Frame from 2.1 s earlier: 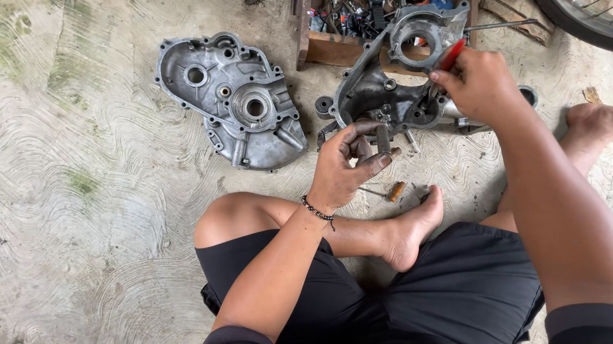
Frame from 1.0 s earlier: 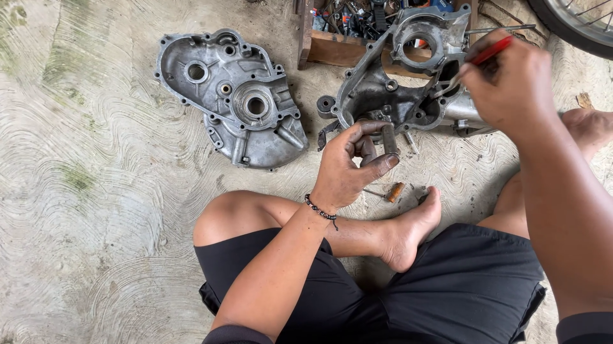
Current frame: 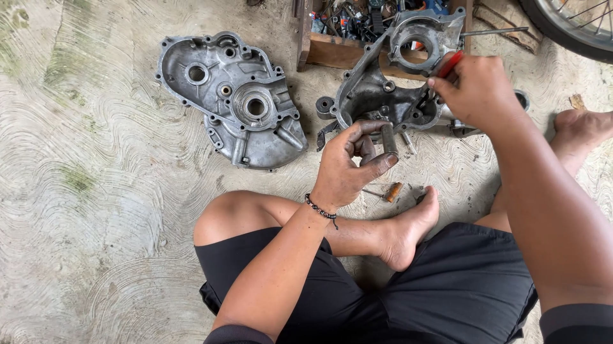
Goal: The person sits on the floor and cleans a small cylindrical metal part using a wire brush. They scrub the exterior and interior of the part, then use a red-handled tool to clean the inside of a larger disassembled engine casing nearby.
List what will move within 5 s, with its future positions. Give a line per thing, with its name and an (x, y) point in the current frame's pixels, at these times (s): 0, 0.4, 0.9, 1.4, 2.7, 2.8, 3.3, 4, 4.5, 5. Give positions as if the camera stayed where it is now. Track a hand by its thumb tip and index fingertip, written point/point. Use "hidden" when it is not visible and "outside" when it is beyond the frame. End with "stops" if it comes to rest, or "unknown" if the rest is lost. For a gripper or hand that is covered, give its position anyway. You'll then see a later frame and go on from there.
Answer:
red-handled wire brush: (437, 78) (440, 74) (483, 47) (459, 74) (441, 65) (451, 58) (493, 72) (504, 48) (458, 87) (433, 107)
right hand: (433, 78)/(443, 78) (432, 78)/(448, 86) (491, 44)/(487, 40) (463, 66)/(470, 62) (441, 60)/(454, 57) (455, 56)/(460, 53) (497, 64)/(504, 55) (503, 47)/(515, 37) (451, 92)/(453, 84) (440, 112)/(438, 101)

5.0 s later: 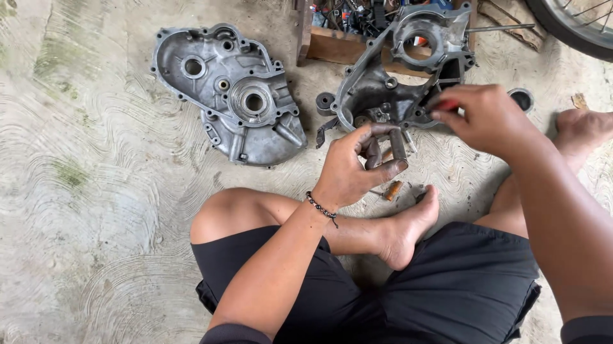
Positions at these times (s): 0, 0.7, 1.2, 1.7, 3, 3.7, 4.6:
small cylindrical metal pin: (397, 145) (397, 143) (395, 145) (397, 146) (397, 147) (400, 151) (389, 137)
red-handled wire brush: (436, 106) (457, 123) (439, 149) (436, 151) (442, 144) (490, 161) (436, 196)
left hand: (404, 163)/(398, 130) (403, 163)/(395, 131) (403, 163)/(396, 130) (404, 165)/(398, 132) (403, 167)/(397, 133) (405, 173)/(401, 135) (389, 157)/(389, 117)
right hand: (443, 111)/(441, 100) (449, 129)/(449, 118) (440, 152)/(435, 148) (434, 154)/(429, 153) (442, 149)/(431, 146) (484, 172)/(482, 164) (442, 209)/(443, 198)

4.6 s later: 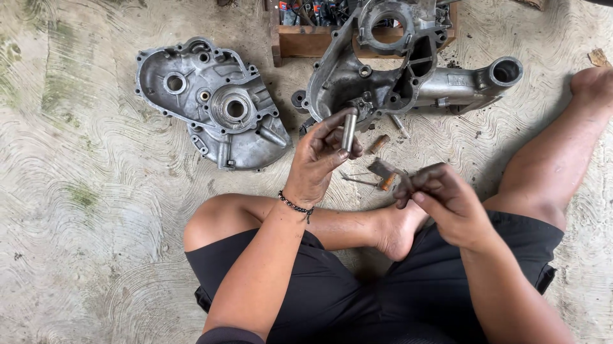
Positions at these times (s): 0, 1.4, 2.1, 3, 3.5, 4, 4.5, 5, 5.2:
small cylindrical metal pin: (349, 132) (370, 182) (371, 176) (325, 146) (358, 158) (363, 168) (365, 171) stops
red-handled wire brush: (410, 186) (380, 198) (375, 209) (379, 189) (394, 193) (393, 196) (400, 183) (400, 180) (397, 188)
left hand: (349, 153)/(349, 111) (373, 192)/(369, 172) (373, 188)/(369, 164) (317, 155)/(327, 136) (356, 169)/(358, 142) (365, 183)/(366, 155) stops
right hand: (417, 199)/(417, 188) (374, 210)/(378, 206) (375, 210)/(375, 202) (371, 206)/(377, 183) (388, 200)/(387, 184) (383, 200)/(380, 190) (394, 189)/(386, 179) (393, 187)/(388, 181) (389, 194)/(386, 186)

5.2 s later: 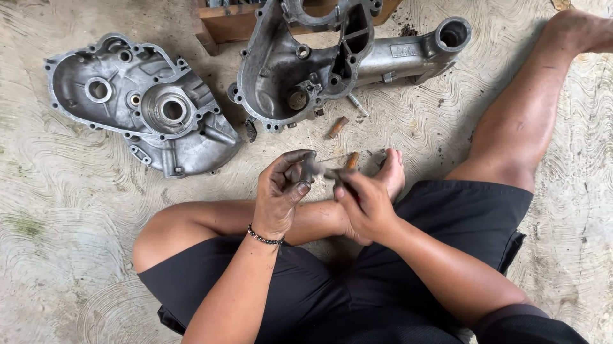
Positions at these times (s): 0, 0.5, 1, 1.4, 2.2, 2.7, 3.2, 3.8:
small cylindrical metal pin: (307, 169) (308, 167) (310, 170) (311, 170) (310, 173) (309, 172) (319, 179) (214, 136)
red-handled wire brush: (343, 182) (345, 184) (347, 184) (347, 179) (349, 184) (350, 181) (360, 163) (226, 157)
left hand: (310, 184)/(309, 154) (315, 183)/(313, 151) (318, 186)/(314, 154) (314, 184)/(310, 156) (315, 188)/(311, 156) (311, 188)/(308, 157) (325, 200)/(319, 156) (219, 152)/(204, 128)
right hand: (338, 188)/(335, 179) (340, 188)/(337, 178) (341, 190)/(339, 179) (342, 183)/(336, 173) (342, 186)/(341, 176) (342, 186)/(338, 176) (341, 178)/(339, 170) outside

